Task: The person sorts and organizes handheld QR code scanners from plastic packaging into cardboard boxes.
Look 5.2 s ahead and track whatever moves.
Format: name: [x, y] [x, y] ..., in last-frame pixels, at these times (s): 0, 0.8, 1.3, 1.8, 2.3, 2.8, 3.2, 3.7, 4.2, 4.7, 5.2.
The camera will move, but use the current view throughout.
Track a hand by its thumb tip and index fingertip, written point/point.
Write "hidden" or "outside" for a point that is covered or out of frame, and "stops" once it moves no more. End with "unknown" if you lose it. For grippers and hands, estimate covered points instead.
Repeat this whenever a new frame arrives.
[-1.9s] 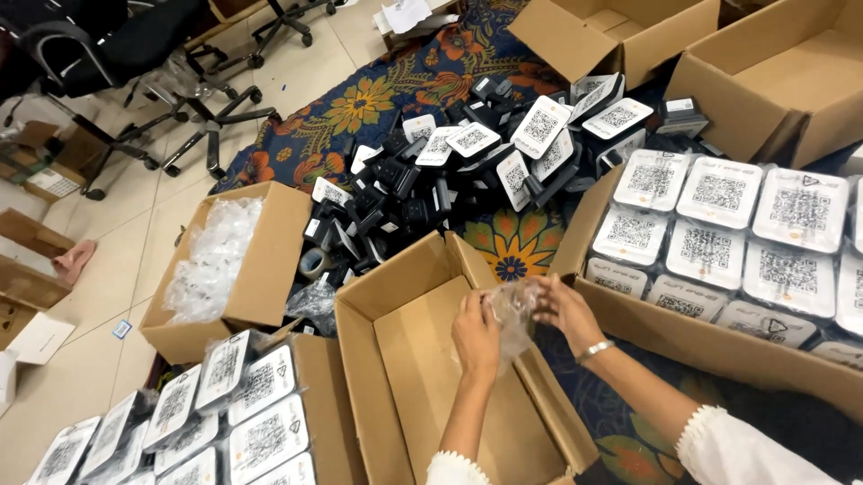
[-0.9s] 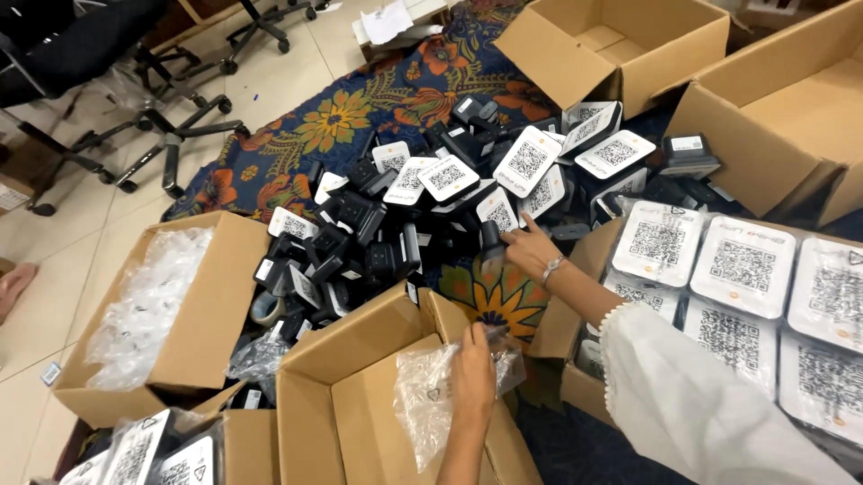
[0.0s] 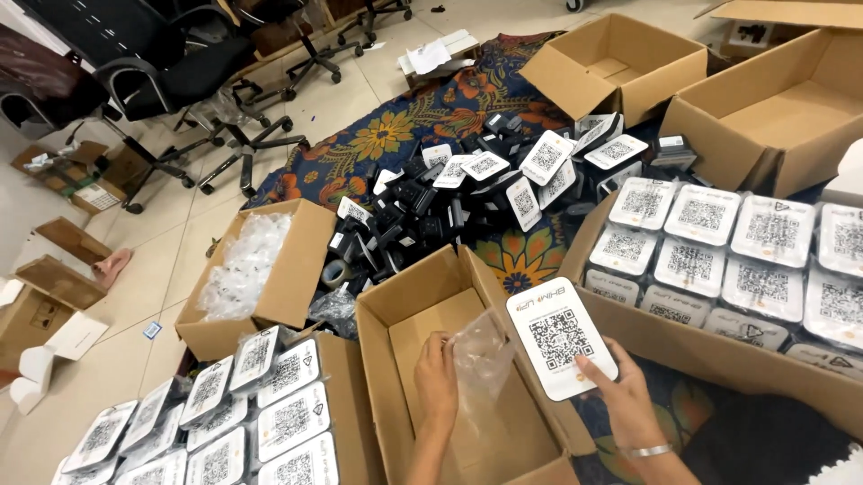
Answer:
clear plastic bag: [480, 358] [449, 339] [438, 360] [436, 309] [481, 292] [493, 292] [511, 330] [468, 379] [494, 422] [473, 408] [473, 404]
white-faced QR code scanner: [560, 338] [535, 391] [521, 409] [492, 365] [511, 337] [517, 331] [500, 322] [461, 380] [492, 444] [475, 437] [475, 437]
left hand: [450, 342]/[449, 340] [478, 353]/[481, 345] [493, 361]/[499, 344] [499, 361]/[504, 346] [483, 360]/[471, 339] [497, 373]/[472, 347] [519, 405]/[521, 403] [511, 379]/[486, 368] [465, 375]/[467, 375] [442, 402]/[456, 383] [439, 404]/[411, 378]
right hand: [579, 363]/[586, 340] [562, 394]/[552, 374] [537, 405]/[532, 381] [527, 376]/[517, 368] [545, 351]/[529, 346] [553, 348]/[538, 340] [536, 334]/[522, 327] [513, 379]/[505, 369] [483, 404]/[488, 408] [508, 394]/[496, 393] [485, 387]/[490, 341]

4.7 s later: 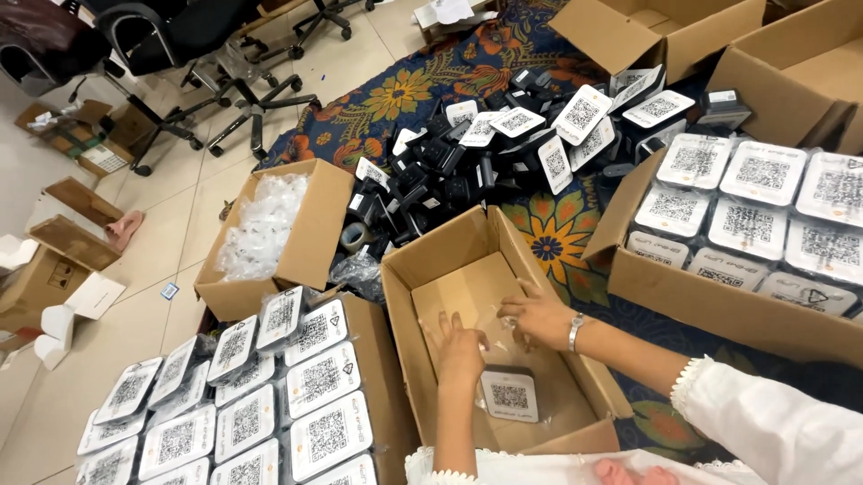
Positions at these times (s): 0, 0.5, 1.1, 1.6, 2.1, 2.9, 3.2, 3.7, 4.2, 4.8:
clear plastic bag: [499, 364] [499, 360] [505, 372] [519, 390] [514, 372] [673, 240] [662, 223] [656, 225] [666, 223] [666, 222]
white-faced QR code scanner: [508, 395] [508, 395] [504, 393] [517, 397] [517, 371] [680, 235] [669, 219] stops
left hand: [470, 357]/[484, 339] [461, 360]/[433, 335] [493, 349]/[488, 342] [509, 396]/[515, 366] [505, 348]/[492, 329] [630, 223]/[630, 228] [636, 233]/[623, 219] [632, 238]/[616, 215] [596, 238]/[584, 219] [363, 309]/[365, 295]
right hand: [537, 351]/[524, 349] [512, 343]/[517, 298] [519, 359]/[508, 332] [519, 361]/[519, 363] [514, 353]/[521, 319] [665, 275]/[691, 242] [655, 264]/[681, 229] [655, 275]/[663, 233] [642, 290]/[641, 237] [488, 364]/[447, 318]

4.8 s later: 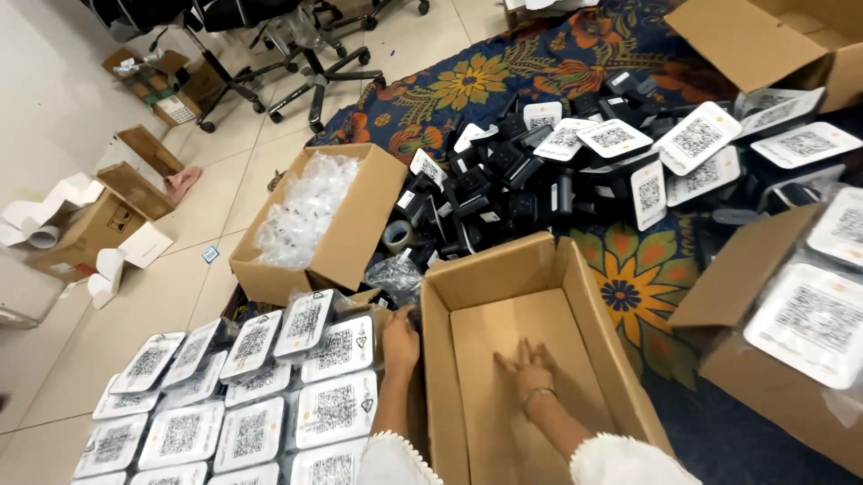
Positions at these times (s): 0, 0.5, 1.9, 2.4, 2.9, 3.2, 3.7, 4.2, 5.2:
clear plastic bag: [394, 278] [392, 285] [565, 345] [604, 352] [599, 346] [598, 345] [617, 388] [589, 362] [580, 281]
left hand: [401, 319]/[407, 304] [407, 311]/[407, 302] [508, 326]/[531, 331] [545, 343]/[551, 339] [509, 331]/[516, 331] [530, 334]/[526, 334] [555, 351]/[546, 346] [550, 366]/[563, 359] [630, 305]/[631, 278]
right hand: [529, 411]/[491, 348] [538, 417]/[494, 361] [687, 359]/[663, 346] [666, 367]/[669, 369] [676, 370]/[670, 371] [682, 388]/[706, 369] [559, 450]/[551, 372] [608, 338]/[601, 325] [709, 245]/[746, 250]

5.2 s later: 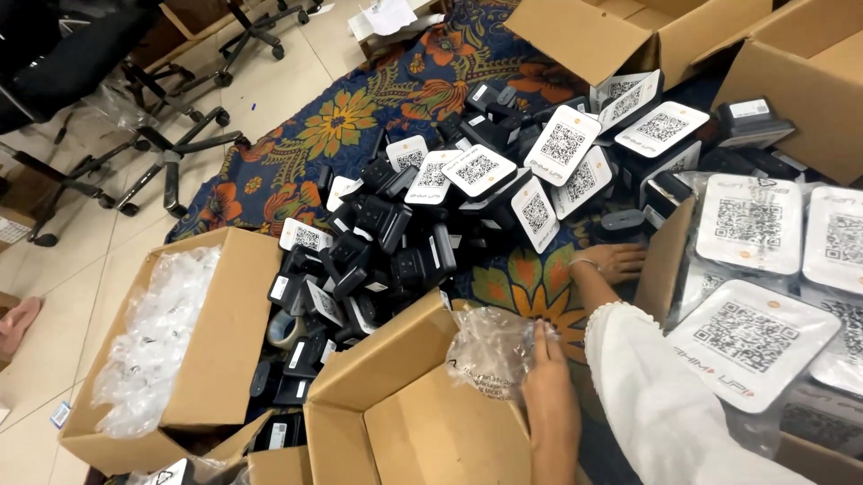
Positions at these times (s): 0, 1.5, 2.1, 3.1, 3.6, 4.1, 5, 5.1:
clear plastic bag: [491, 350] outside outside outside outside outside outside outside
left hand: [553, 365]/[545, 329] [433, 443]/[456, 411] outside/[497, 451] outside outside outside outside outside
right hand: [614, 247]/[649, 245] [648, 434]/[630, 389] outside outside outside outside outside outside

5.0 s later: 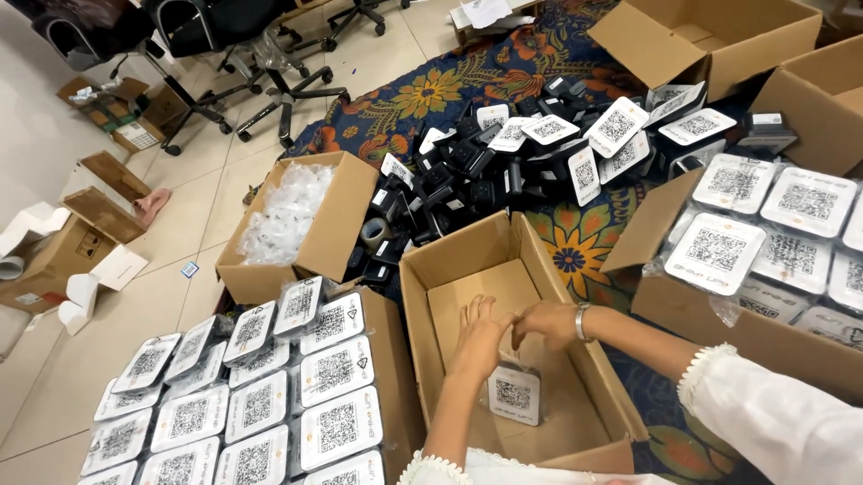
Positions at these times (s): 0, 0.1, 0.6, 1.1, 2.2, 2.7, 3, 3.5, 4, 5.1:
clear plastic bag: [510, 377] [514, 371] [500, 352] [499, 354] [506, 383] [519, 349] [587, 344] [787, 281] [792, 263] [821, 210]
white-faced QR code scanner: [514, 395] [514, 395] [514, 395] [514, 395] [508, 389] [538, 352] [636, 348] [840, 277] [841, 251] [840, 199]
cardboard box of bagged QR scanners: [755, 276] [755, 276] [755, 276] [755, 276] [755, 276] [755, 276] [755, 276] [755, 276] [755, 276] outside
left hand: [492, 342]/[512, 316] [503, 343]/[518, 339] [437, 320]/[428, 304] [471, 332]/[477, 330] [510, 383]/[513, 356] [502, 315]/[488, 310] [552, 291]/[541, 298] [731, 281]/[715, 254] [745, 292]/[748, 258] [764, 248]/[773, 221]
right hand: [549, 342]/[519, 349] [560, 373]/[530, 362] [535, 310]/[537, 292] [513, 340]/[502, 342] [520, 357]/[517, 356] [518, 379]/[530, 305] [588, 408]/[580, 334] [754, 326]/[791, 280] [753, 321]/[760, 273] [772, 277]/[791, 240]

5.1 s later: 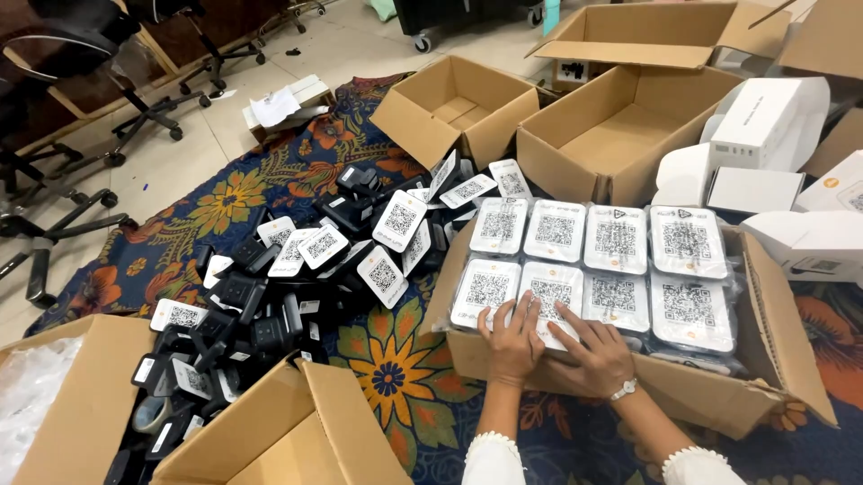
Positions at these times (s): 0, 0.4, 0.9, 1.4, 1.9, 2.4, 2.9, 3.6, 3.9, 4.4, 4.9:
clear plastic bag: [550, 302] [558, 315] [552, 338] [552, 338] [552, 338] hidden hidden hidden hidden hidden hidden
white-faced QR code scanner: [550, 300] [558, 313] [551, 335] [551, 335] [551, 335] hidden hidden hidden hidden hidden hidden
empty open cardboard box: [283, 442] [283, 442] outside outside [223, 481] outside outside outside outside stops
cardboard box of bagged QR scanners: [614, 310] [623, 330] [561, 407] [561, 407] [561, 407] [561, 407] [561, 407] [561, 407] hidden hidden hidden
left hand: [536, 329]/[535, 300] [545, 335]/[540, 302] outside outside outside outside outside outside [121, 462]/[74, 453] [74, 431]/[21, 444] [46, 434]/[23, 444]
right hand: [550, 357]/[549, 322] [561, 364]/[555, 325] outside/[418, 476] outside outside/[369, 457] outside outside outside [145, 459]/[136, 436] [165, 434]/[143, 415] [166, 444]/[144, 423]

